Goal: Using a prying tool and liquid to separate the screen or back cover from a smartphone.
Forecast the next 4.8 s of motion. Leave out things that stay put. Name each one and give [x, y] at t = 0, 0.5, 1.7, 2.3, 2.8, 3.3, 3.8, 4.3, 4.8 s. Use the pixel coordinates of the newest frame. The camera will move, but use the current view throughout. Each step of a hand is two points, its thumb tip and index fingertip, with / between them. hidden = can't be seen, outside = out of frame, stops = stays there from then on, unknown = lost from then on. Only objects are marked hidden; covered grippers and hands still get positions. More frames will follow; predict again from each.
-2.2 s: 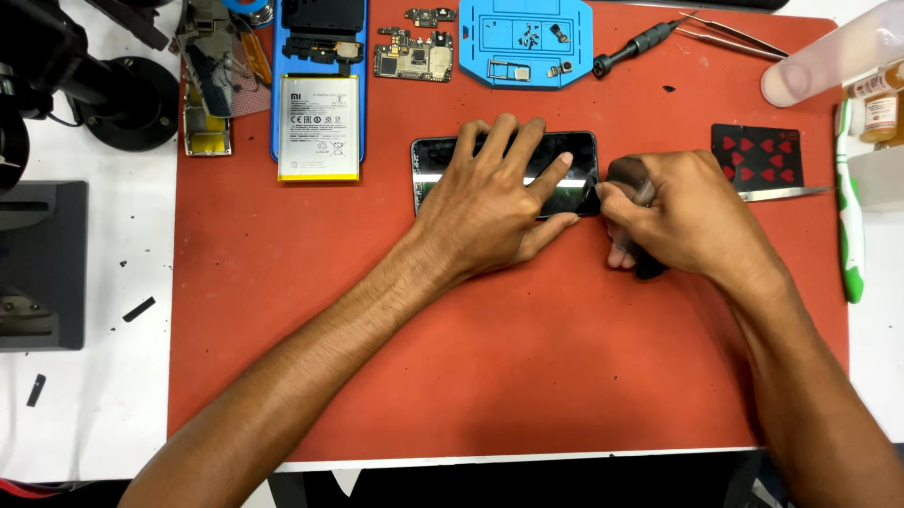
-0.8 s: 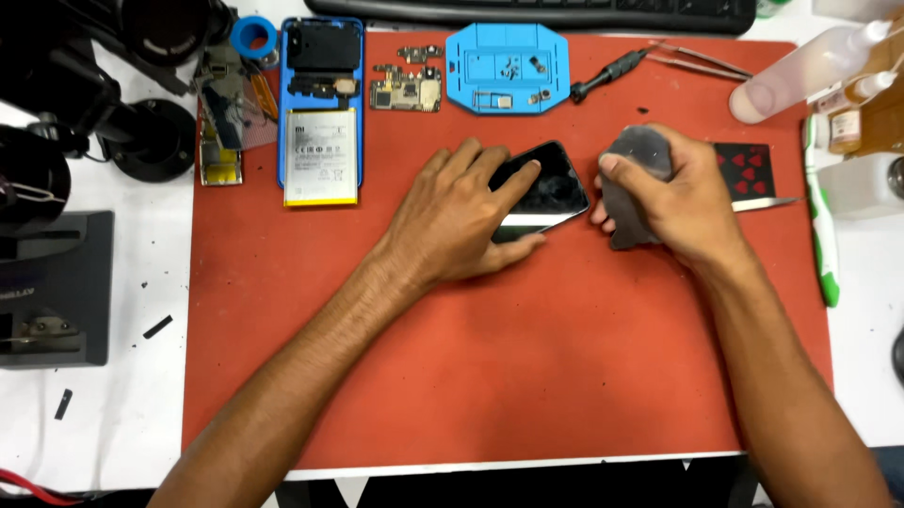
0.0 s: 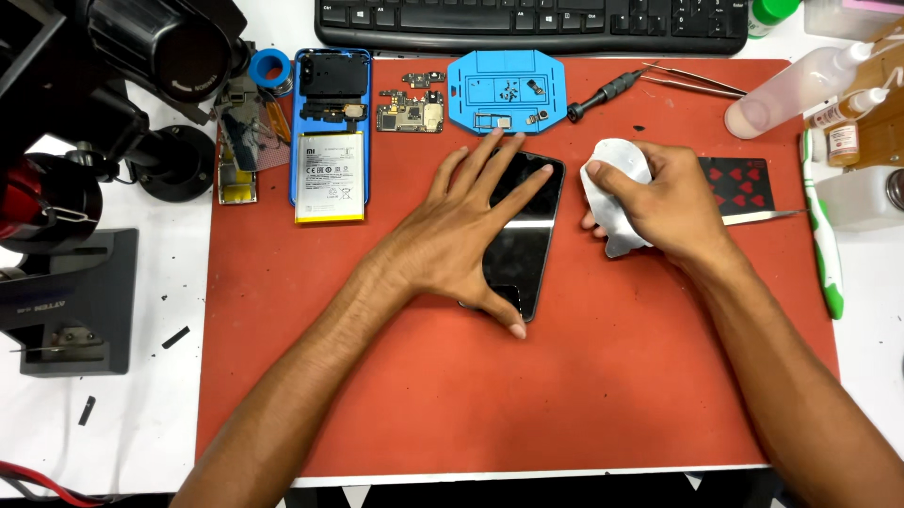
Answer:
flat metal prying tool: [619, 196] [603, 181] [591, 181] [592, 235] [596, 310] [598, 318] [593, 282] [591, 253] [586, 233]
left hand: [523, 343]/[550, 167] [537, 333]/[544, 169] [557, 322]/[543, 166] stops
right hand: [588, 163]/[590, 184] [571, 149]/[583, 177] [564, 166]/[578, 187] [570, 216]/[591, 237] [566, 293]/[591, 326] [570, 299]/[590, 334] [570, 260]/[579, 293] [565, 227]/[580, 262] [566, 205]/[582, 245]

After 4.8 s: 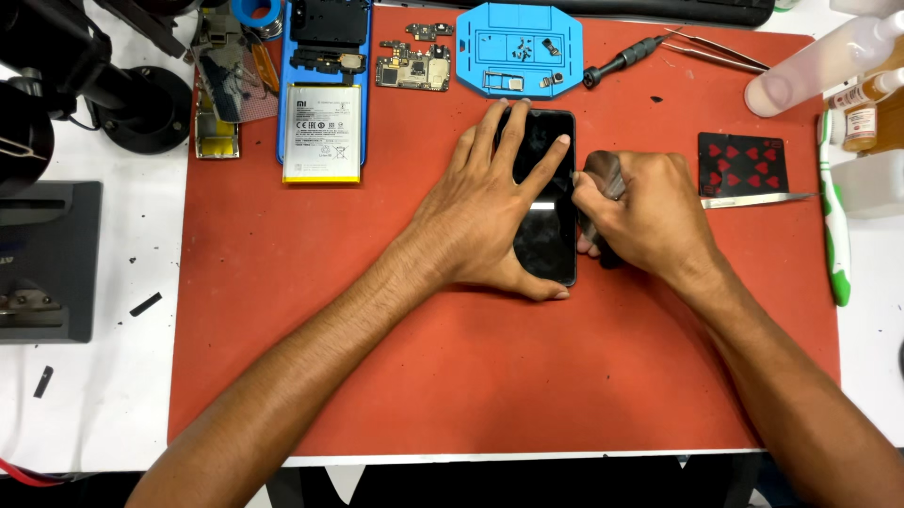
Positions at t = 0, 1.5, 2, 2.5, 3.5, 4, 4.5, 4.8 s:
flat metal prying tool: [603, 205] [606, 256] [602, 207] [600, 137] [606, 283] [603, 235] [598, 139] [601, 200]
right hand: [583, 174]/[598, 217] [578, 231]/[598, 273] [586, 180]/[621, 217] [584, 111]/[596, 149] [578, 255]/[601, 305] [584, 205]/[613, 243] [581, 106]/[610, 137] [577, 168]/[604, 201]

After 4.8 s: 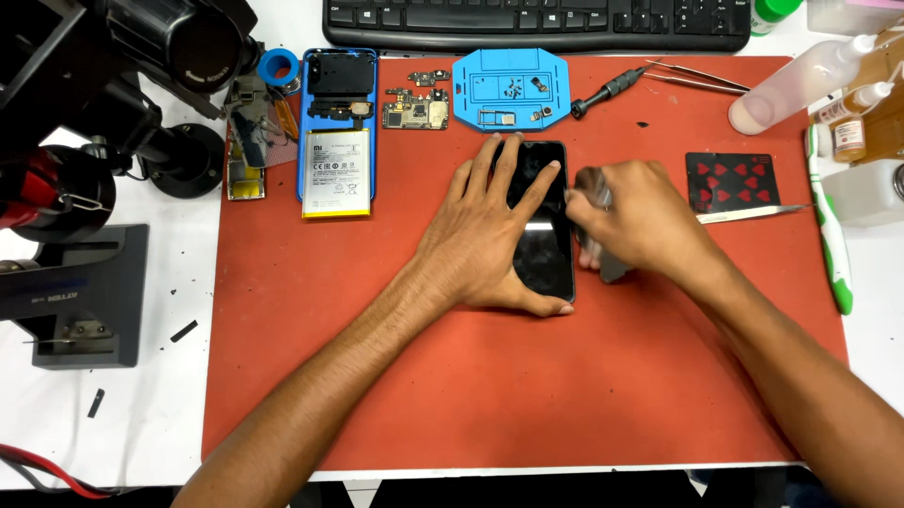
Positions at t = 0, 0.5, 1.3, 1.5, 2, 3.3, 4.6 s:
flat metal prying tool: [596, 222] [603, 313] [594, 202] [588, 166] [594, 154] [572, 227] [612, 181]
left hand: [564, 313]/[555, 166] [566, 309]/[556, 164] [568, 312]/[559, 164] [566, 312]/[555, 164] [568, 314]/[557, 163] [543, 205]/[523, 218] [494, 195]/[503, 184]
right hand: [571, 193]/[599, 222] [574, 286]/[595, 328] [576, 171]/[610, 197] [573, 136]/[604, 162] [572, 120]/[582, 168] [542, 227]/[550, 240] [581, 153]/[595, 175]

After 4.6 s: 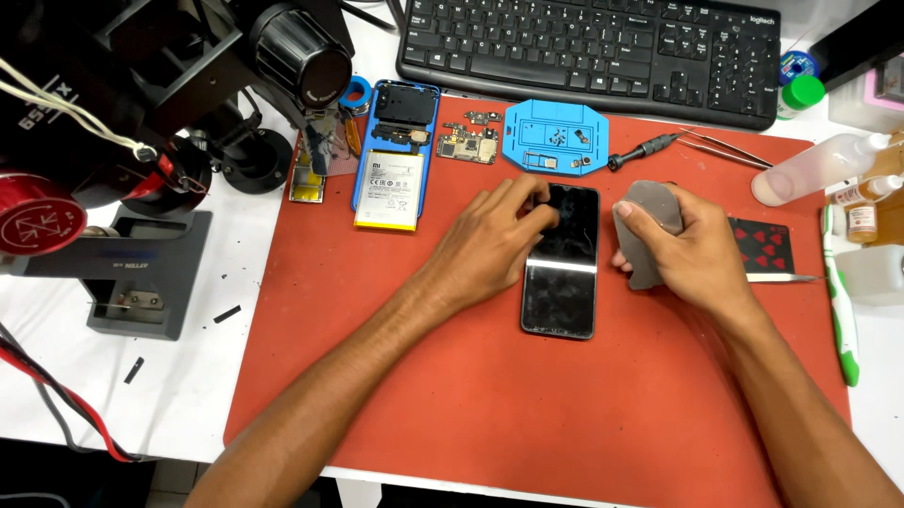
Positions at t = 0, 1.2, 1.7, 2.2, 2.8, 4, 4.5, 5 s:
flat metal prying tool: [646, 233] [631, 238] [629, 235] [626, 232] [625, 220] [625, 216] [623, 261] [624, 316]
left hand: [534, 231]/[545, 222] [581, 354]/[579, 198] [579, 352]/[583, 201] [579, 352]/[583, 203] [580, 352]/[586, 206] [583, 348]/[589, 202] stops
right hand: [620, 204]/[630, 225] [606, 210]/[605, 221] [607, 207]/[610, 229] [607, 204]/[614, 228] [610, 192]/[622, 218] [614, 192]/[615, 211] [603, 232]/[612, 258] [595, 296]/[608, 321]

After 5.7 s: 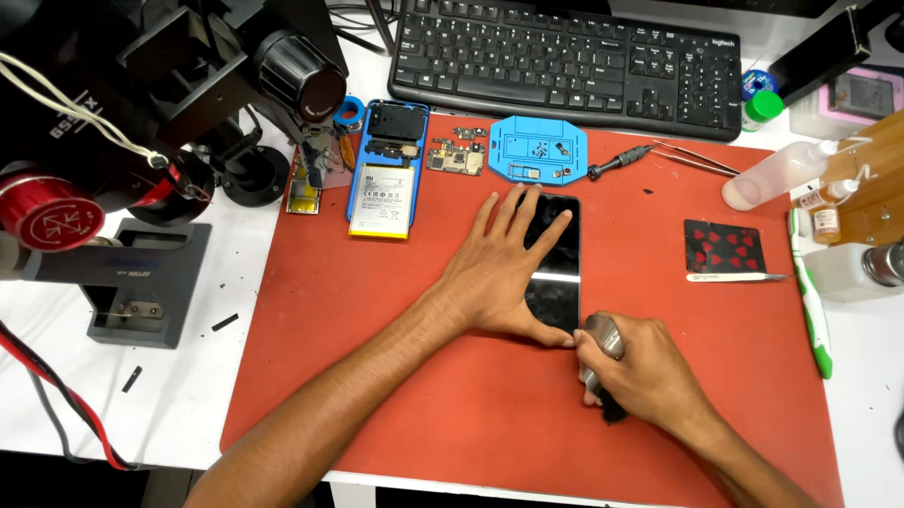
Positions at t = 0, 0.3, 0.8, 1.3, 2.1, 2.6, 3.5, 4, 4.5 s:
flat metal prying tool: [603, 364] [607, 355] [607, 350] [606, 314] [603, 228] [602, 222] [603, 345] [604, 344] [602, 254]
right hand: [581, 338]/[587, 365] [581, 329]/[590, 360] [582, 324]/[591, 355] [571, 297]/[588, 316] [581, 206]/[597, 221] [579, 202]/[595, 216] [578, 325]/[593, 353] [577, 320]/[591, 354] [577, 232]/[593, 252]

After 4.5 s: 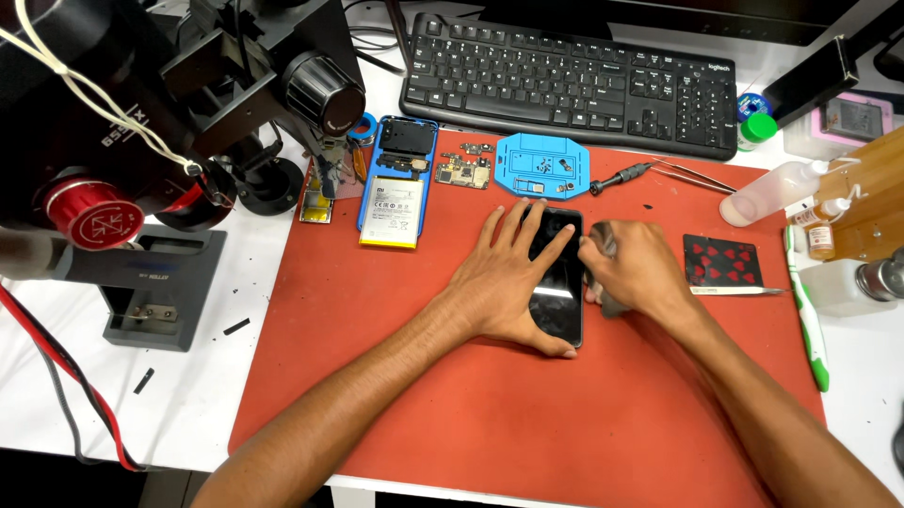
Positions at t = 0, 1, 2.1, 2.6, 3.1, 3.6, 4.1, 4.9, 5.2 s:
flat metal prying tool: [603, 267] [602, 306] [603, 344] [602, 251] [599, 232] [603, 298] [603, 336] [602, 233] [602, 239]
right hand: [579, 245]/[594, 265] [580, 284]/[594, 305] [580, 318]/[593, 349] [574, 232]/[586, 243] [576, 215]/[593, 225] [575, 282]/[589, 297] [581, 316]/[598, 346] [581, 214]/[598, 227] [582, 221]/[597, 233]

